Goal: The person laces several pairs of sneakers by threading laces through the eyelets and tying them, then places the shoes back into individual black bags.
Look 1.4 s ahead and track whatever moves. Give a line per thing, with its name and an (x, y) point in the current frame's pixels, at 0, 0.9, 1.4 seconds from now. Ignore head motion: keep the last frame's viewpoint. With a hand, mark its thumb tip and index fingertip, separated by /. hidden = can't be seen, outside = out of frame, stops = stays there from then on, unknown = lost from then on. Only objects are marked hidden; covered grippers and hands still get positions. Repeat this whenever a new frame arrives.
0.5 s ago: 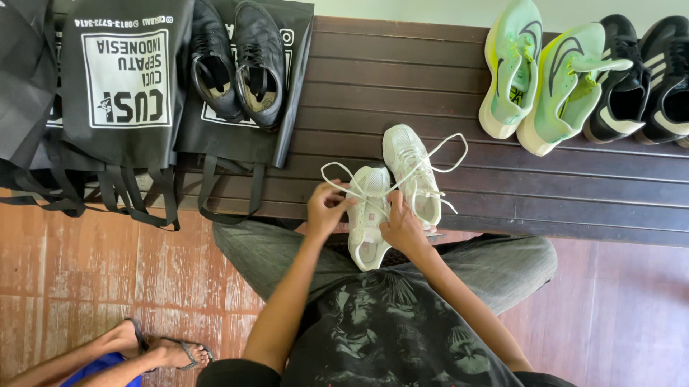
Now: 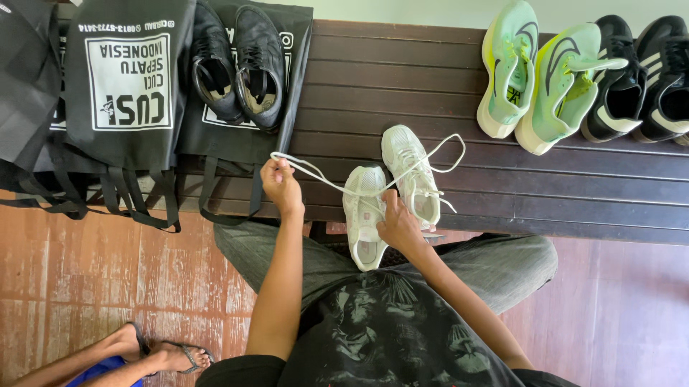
left hand: (282, 161)/(282, 160) (260, 150)/(253, 153) (372, 210)/(363, 172)
right hand: (384, 225)/(384, 202) (385, 227)/(387, 205) (375, 203)/(386, 203)

